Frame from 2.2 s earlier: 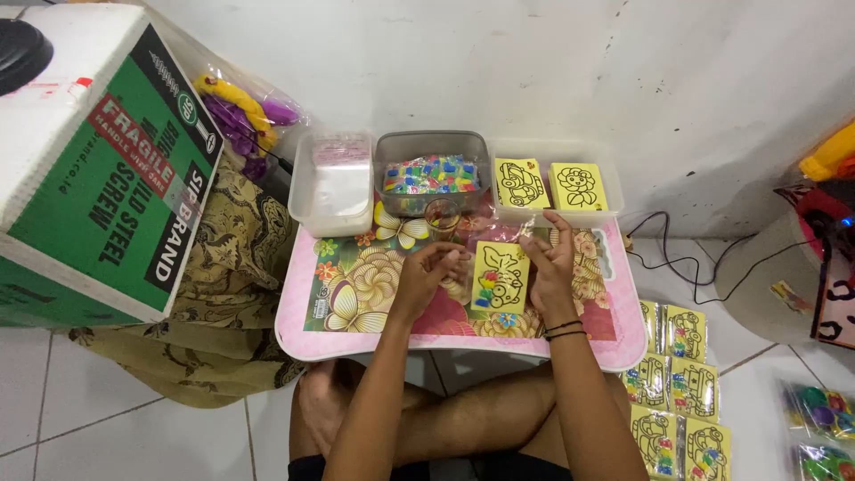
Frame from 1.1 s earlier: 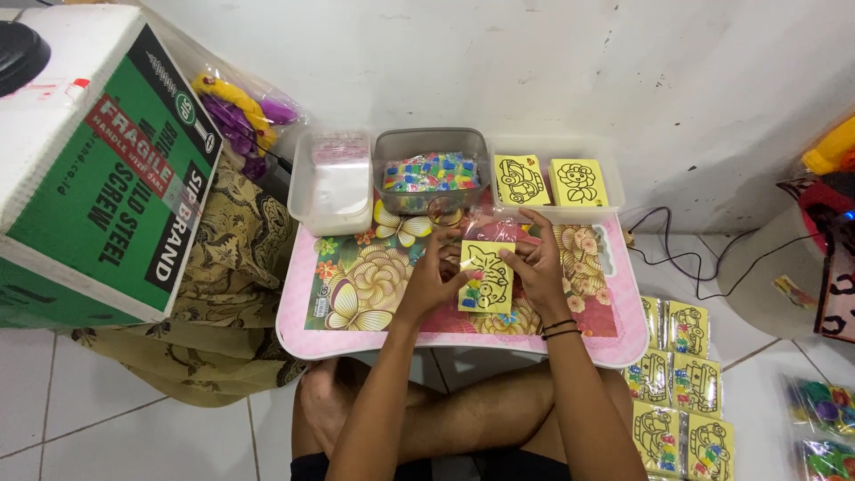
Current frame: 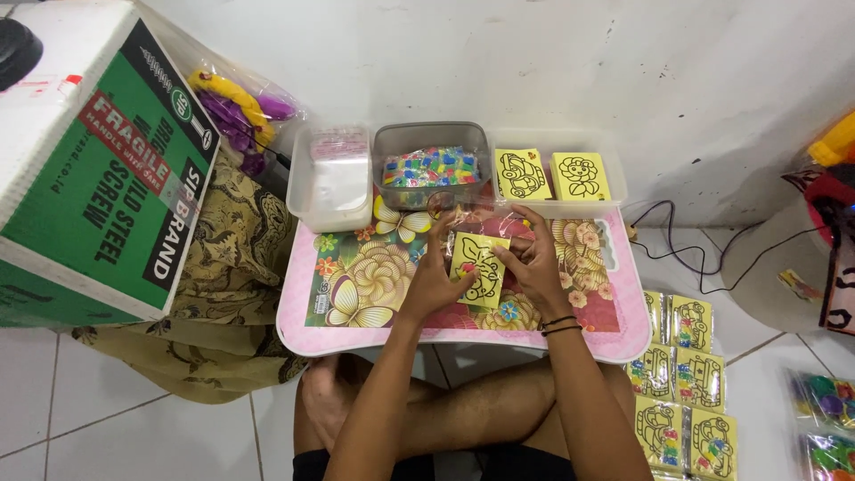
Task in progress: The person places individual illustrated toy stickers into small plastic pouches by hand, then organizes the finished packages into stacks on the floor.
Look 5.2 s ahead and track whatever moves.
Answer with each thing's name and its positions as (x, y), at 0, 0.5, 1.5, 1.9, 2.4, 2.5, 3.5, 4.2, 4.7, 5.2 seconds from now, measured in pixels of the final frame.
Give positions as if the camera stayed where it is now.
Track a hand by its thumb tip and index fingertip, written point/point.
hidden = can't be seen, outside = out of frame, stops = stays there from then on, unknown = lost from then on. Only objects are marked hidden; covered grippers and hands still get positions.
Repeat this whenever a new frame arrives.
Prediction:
left hand: (473, 274)/(453, 215) (482, 274)/(455, 212) (489, 279)/(459, 206) (459, 249)/(440, 210) (447, 247)/(428, 213) (450, 250)/(426, 211) (456, 255)/(430, 209) (457, 254)/(432, 209) (471, 281)/(446, 213) (475, 275)/(444, 209)

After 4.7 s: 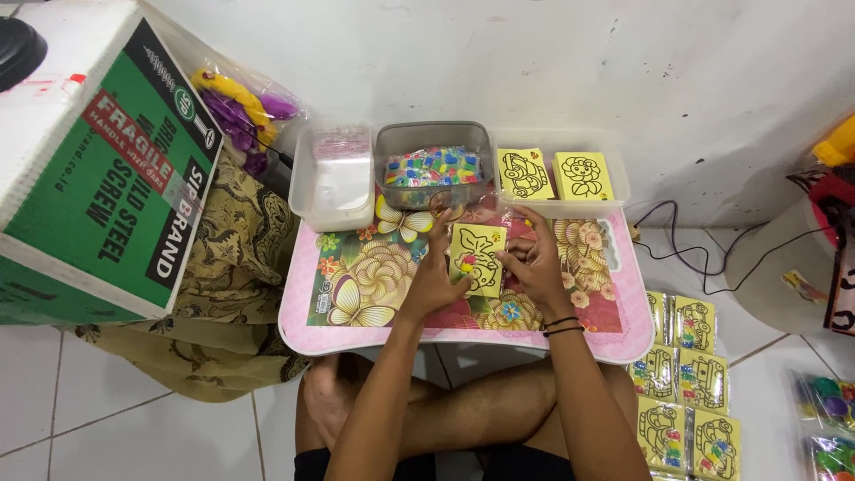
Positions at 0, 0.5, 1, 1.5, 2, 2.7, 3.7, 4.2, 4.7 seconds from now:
yellow illustrated sticker card in clear pouch: (477, 261) (476, 262) (476, 264) (474, 268) (478, 273) (483, 277) stops
left hand: (473, 279)/(448, 211) (478, 273)/(447, 207) (484, 273)/(450, 207) (454, 243)/(435, 206) (453, 246)/(453, 230) (452, 244)/(459, 244) (448, 244)/(455, 246) (457, 253)/(458, 250) (455, 244)/(464, 260)
right hand: (500, 253)/(519, 205) (498, 254)/(514, 206) (497, 256)/(512, 208) (498, 260)/(507, 214) (501, 250)/(500, 234) (504, 250)/(506, 248) (506, 243)/(502, 249) (503, 244)/(503, 247) (514, 241)/(507, 248)

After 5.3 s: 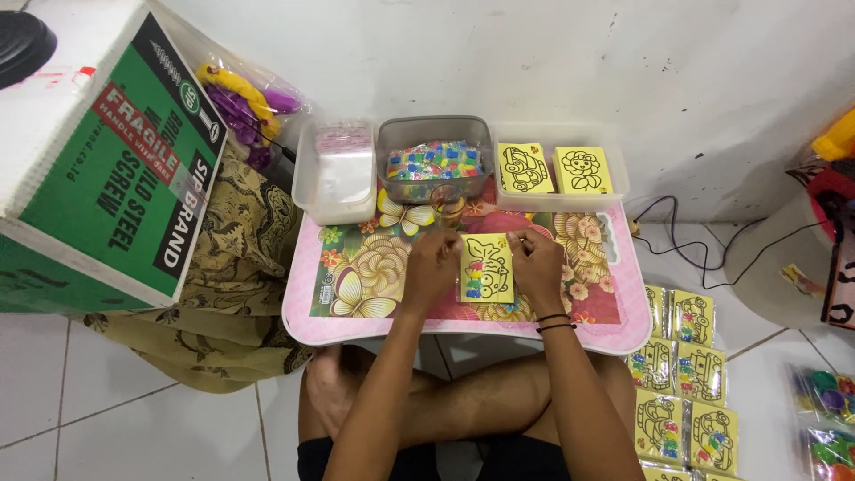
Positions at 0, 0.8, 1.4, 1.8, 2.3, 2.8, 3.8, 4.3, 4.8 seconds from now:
left hand: (460, 249)/(462, 242) (476, 257)/(477, 248) (476, 254)/(475, 245) (478, 258)/(476, 240) (472, 255)/(476, 235) (464, 253)/(471, 242) stops
right hand: (512, 237)/(507, 243) (506, 238)/(506, 227) (522, 241)/(517, 235) (509, 237)/(509, 220) (504, 244)/(504, 238) (504, 242)/(505, 235) (480, 245)/(476, 231) (478, 250)/(476, 231) (503, 245)/(507, 216)

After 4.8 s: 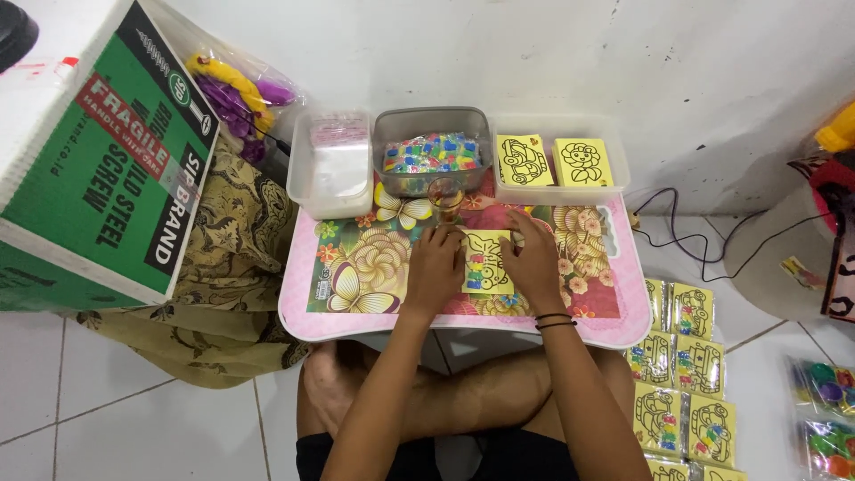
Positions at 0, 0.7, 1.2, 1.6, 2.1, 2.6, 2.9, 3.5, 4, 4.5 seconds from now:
left hand: (463, 246)/(467, 239) (457, 250)/(458, 224) (461, 250)/(461, 222) (453, 243)/(454, 218) (454, 238)/(455, 226) (451, 235)/(453, 245) (449, 239)/(454, 249) (461, 252)/(459, 256) (461, 246)/(455, 257) (455, 238)/(452, 239)
right hand: (503, 240)/(507, 211) (506, 240)/(524, 204) (502, 240)/(523, 206) (507, 241)/(515, 209) (506, 243)/(515, 210) (504, 244)/(516, 213) (510, 240)/(521, 213) (513, 238)/(520, 217) stops

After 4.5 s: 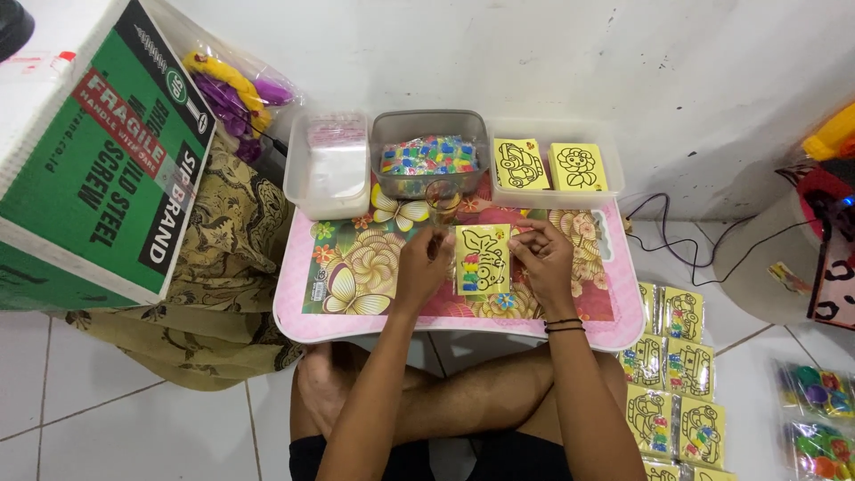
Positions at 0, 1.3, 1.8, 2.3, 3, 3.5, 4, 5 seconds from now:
left hand: (454, 238)/(450, 240) (454, 244)/(454, 242) (454, 243)/(454, 243) (451, 240)/(451, 240) (458, 251)/(450, 238) (460, 262)/(442, 218) (458, 270)/(445, 215) (463, 264)/(449, 216)
right hand: (509, 242)/(517, 222) (508, 244)/(511, 233) (509, 242)/(509, 237) (511, 240)/(508, 237) (503, 244)/(505, 243) (503, 248)/(510, 215) stops

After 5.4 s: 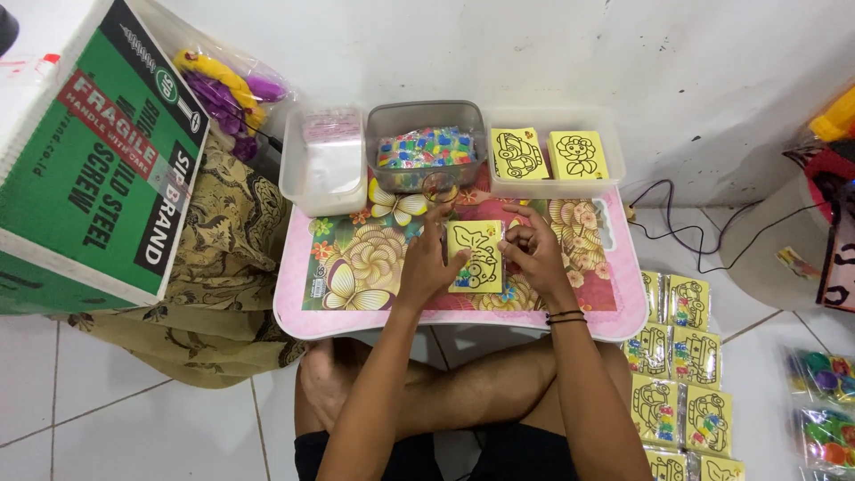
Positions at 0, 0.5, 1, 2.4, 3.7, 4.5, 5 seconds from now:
yellow illustrated sticker card in clear pouch: (474, 257) (473, 258) (479, 255) (754, 348) (696, 363) (697, 367) (693, 355)
left hand: (470, 252)/(448, 207) (475, 252)/(447, 211) (456, 241)/(436, 208) (464, 252)/(465, 244) (443, 250)/(442, 244) stops
right hand: (501, 244)/(506, 207) (498, 245)/(502, 209) (503, 243)/(510, 210) (791, 354)/(798, 346) (727, 361)/(725, 360) (726, 365)/(725, 364) (692, 365)/(697, 337)

